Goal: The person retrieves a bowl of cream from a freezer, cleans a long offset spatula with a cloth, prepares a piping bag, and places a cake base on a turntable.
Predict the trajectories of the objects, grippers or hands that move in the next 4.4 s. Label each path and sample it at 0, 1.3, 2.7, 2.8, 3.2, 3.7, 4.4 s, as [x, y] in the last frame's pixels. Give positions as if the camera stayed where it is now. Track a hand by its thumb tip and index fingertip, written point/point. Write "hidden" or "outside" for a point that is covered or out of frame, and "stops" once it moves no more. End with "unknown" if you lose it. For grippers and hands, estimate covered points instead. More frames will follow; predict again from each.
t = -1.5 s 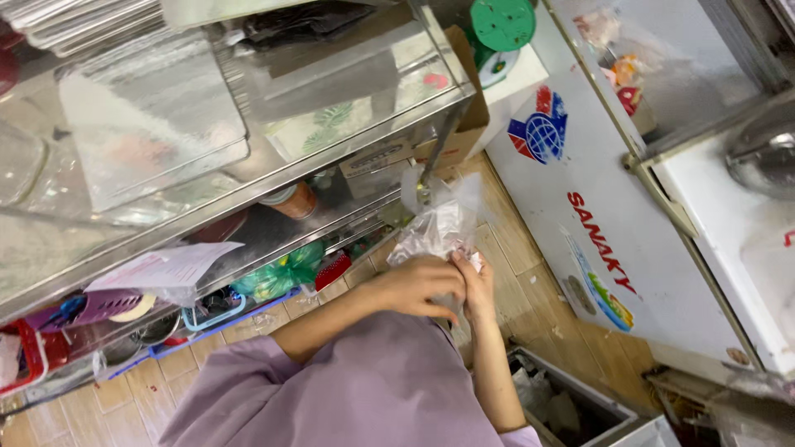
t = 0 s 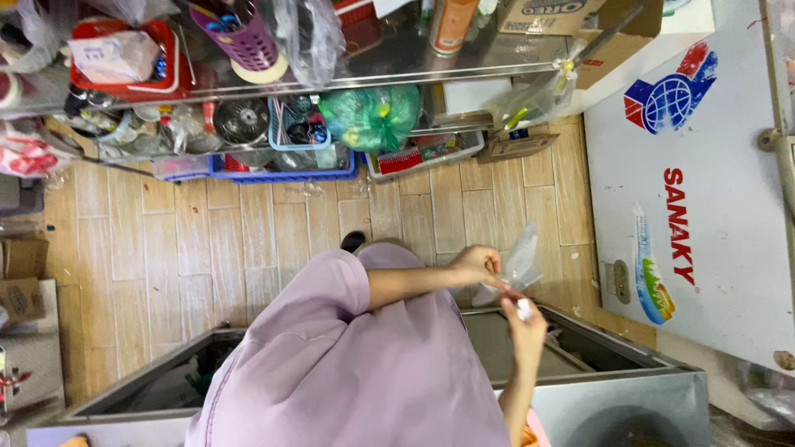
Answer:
clear plastic bag with white label: [512, 271] [360, 178] [405, 255] [396, 256] [374, 232] [366, 236] [375, 272]
long clear plastic bag: [308, 37] [308, 37] [308, 37] [308, 37] [308, 37] [303, 1] [407, 184]
left hand: [503, 285]/[496, 274] [323, 236]/[330, 239] [370, 244]/[382, 247] [367, 245]/[377, 246] [331, 188]/[345, 186] [342, 75]/[317, 30] [355, 230]/[381, 165]
right hand: [508, 301]/[510, 297] [359, 180]/[366, 172] [435, 238]/[449, 237] [401, 222]/[415, 217] [358, 262]/[373, 251] [349, 282]/[360, 290] [416, 249]/[425, 232]

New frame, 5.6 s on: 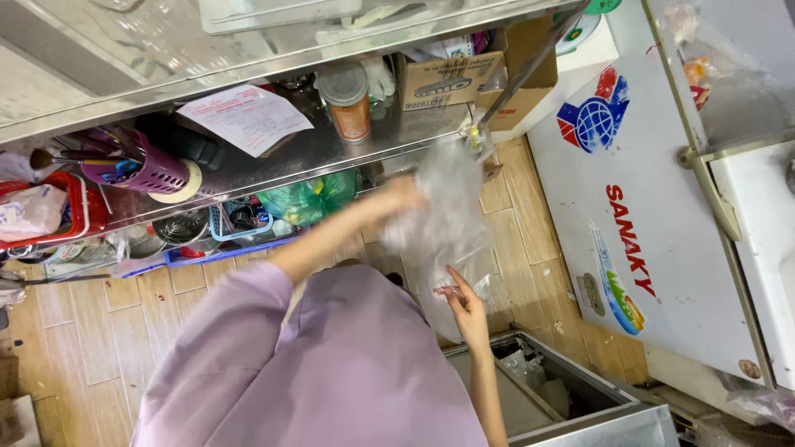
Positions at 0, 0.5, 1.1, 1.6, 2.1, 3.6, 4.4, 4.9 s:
clear plastic bag with white label: [447, 304] [450, 291] [376, 314] [293, 374] [245, 394] [204, 360] [215, 348] [188, 340]
long clear plastic bag: [445, 209] [442, 45] hidden hidden hidden hidden hidden hidden
red basket with white packet: [40, 214] [40, 214] [40, 214] [40, 214] [40, 214] [81, 240] [69, 198] [70, 189]
left hand: [424, 205]/[427, 200] [425, 33]/[412, 48] [361, 324]/[368, 269] [249, 383]/[255, 369] outside [66, 279]/[69, 271] [98, 181]/[96, 168] outside
right hand: [448, 294]/[450, 271] [451, 309]/[454, 285] [313, 354]/[317, 330] [313, 402]/[338, 385] [300, 401]/[315, 380] [230, 346]/[235, 335] [231, 345]/[236, 335] [203, 324]/[205, 314]

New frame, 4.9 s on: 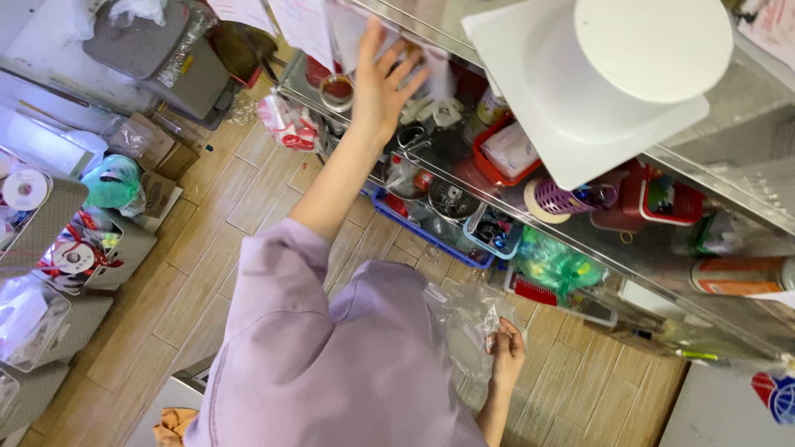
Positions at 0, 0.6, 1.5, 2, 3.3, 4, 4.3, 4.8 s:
clear plastic bag with white label: [470, 325] [402, 319] [237, 68] [250, 68] [240, 96] [280, 90] [268, 99] [304, 139]
red basket with white rim, filled: [319, 72] [319, 72] hidden hidden outside outside outside [265, 31]
empty red plastic basket: hidden hidden hidden hidden outside [264, 14] [302, 48] [228, 143]
left hand: [370, 34]/[381, 29] [426, 19]/outside outside [309, 61]/[320, 50] [246, 30]/[245, 21] [269, 62]/[270, 43] [302, 90]/[304, 88] [215, 190]/[218, 183]
right hand: [502, 329]/[500, 320] [437, 293]/[433, 289] outside outside [256, 25]/outside [287, 22]/[303, 13] [281, 34]/[295, 27] [304, 59]/[315, 55]

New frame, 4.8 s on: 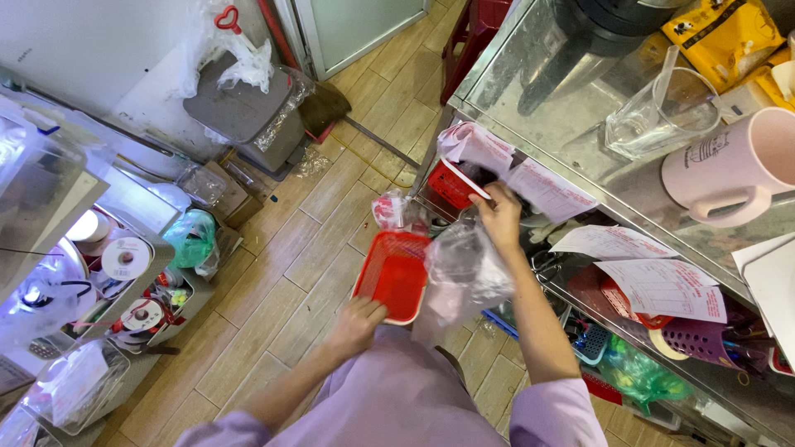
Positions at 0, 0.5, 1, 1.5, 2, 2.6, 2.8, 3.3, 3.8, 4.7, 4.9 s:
clear plastic bag with white label: [462, 273] [462, 260] outside outside outside outside outside outside outside outside outside
red basket with white rim, filled: [460, 184] [465, 180] [525, 223] hidden hidden hidden hidden hidden hidden hidden hidden
empty red plastic basket: [394, 276] [424, 274] [597, 411] outside outside outside outside outside outside outside outside
left hand: [375, 322]/[380, 316] [397, 311]/[406, 310] [546, 404]/[556, 413] outside outside outside outside outside outside outside outside
right hand: [473, 197]/[482, 194] [462, 218]/[474, 205] outside outside outside outside outside outside outside outside outside

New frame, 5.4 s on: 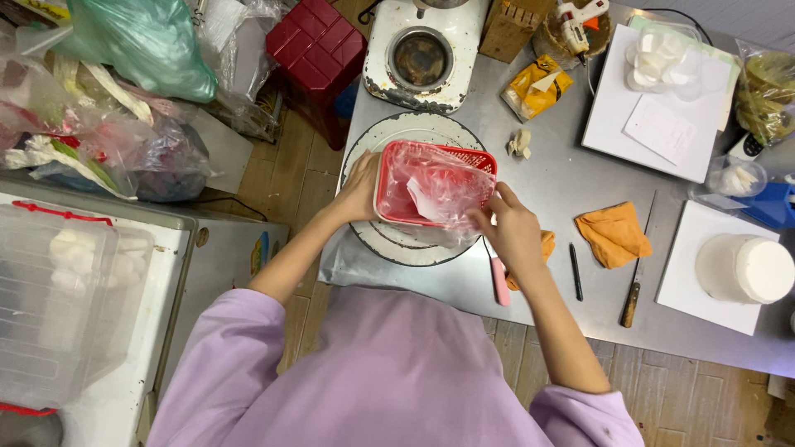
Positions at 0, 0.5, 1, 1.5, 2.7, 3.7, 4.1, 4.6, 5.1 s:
clear plastic bag with white label: [437, 192] [449, 210] [458, 209] [447, 220] [455, 221] [427, 59] stops
empty red plastic basket: [436, 185] [444, 198] [454, 205] [447, 216] [452, 213] [431, 50] stops
crumpled tissue: [519, 143] [519, 143] [519, 143] [519, 143] [519, 143] [519, 143] [514, 111] [448, 54] [448, 54]
pink-handled offset spatula: [497, 273] [497, 273] [497, 273] [497, 273] [497, 273] [497, 273] [497, 273] [497, 273] [506, 221]
left hand: [395, 212]/[392, 156] [438, 238]/[442, 173] [441, 251]/[435, 158] [393, 188]/[404, 181] [438, 226]/[463, 205] [386, 232]/[384, 205] [417, 239]/[424, 212] [414, 270]/[421, 244] [476, 309]/[493, 290]
right hand: [472, 215]/[485, 203] [477, 232]/[491, 177] [489, 232]/[502, 170] [480, 239]/[488, 188] [500, 215]/[509, 195] [535, 106]/[542, 113] [517, 119]/[521, 120] [486, 128]/[492, 112] [486, 277]/[509, 268]

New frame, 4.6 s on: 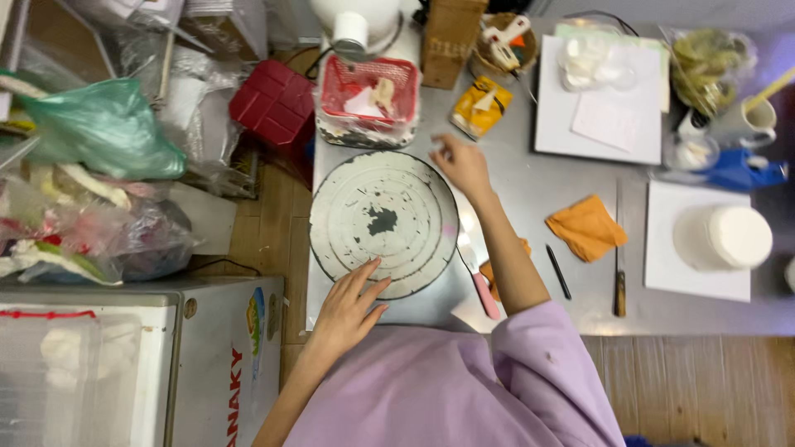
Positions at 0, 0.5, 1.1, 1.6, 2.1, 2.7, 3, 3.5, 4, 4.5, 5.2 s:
pink-handled offset spatula: [470, 258] [476, 239] [572, 270] [638, 215] [611, 175] [596, 175] [648, 181] [604, 233] [725, 198] [585, 251] [665, 187]
orange cloth: [499, 267] [499, 267] [521, 271] [501, 271] [570, 246] [588, 257] [605, 262] [538, 168] [531, 192] [507, 182] [548, 239]
left hand: [385, 307]/[386, 280] [454, 333]/[466, 312] [531, 297]/[512, 267] [504, 267]/[491, 251] [587, 255]/[566, 253] [612, 255]/[567, 200] [627, 268]/[582, 203] [573, 152]/[508, 104] [508, 183]/[527, 165] [528, 166]/[491, 131] [576, 256]/[562, 226]
right hand: [433, 156]/[436, 140] [471, 294]/[490, 281] [567, 305]/[565, 299] [611, 287]/[600, 284] [576, 274]/[580, 240] [590, 280]/[578, 274] [623, 286]/[609, 286] [584, 318]/[577, 324] [632, 293]/[610, 291] [570, 311]/[564, 326] [585, 275]/[581, 276]

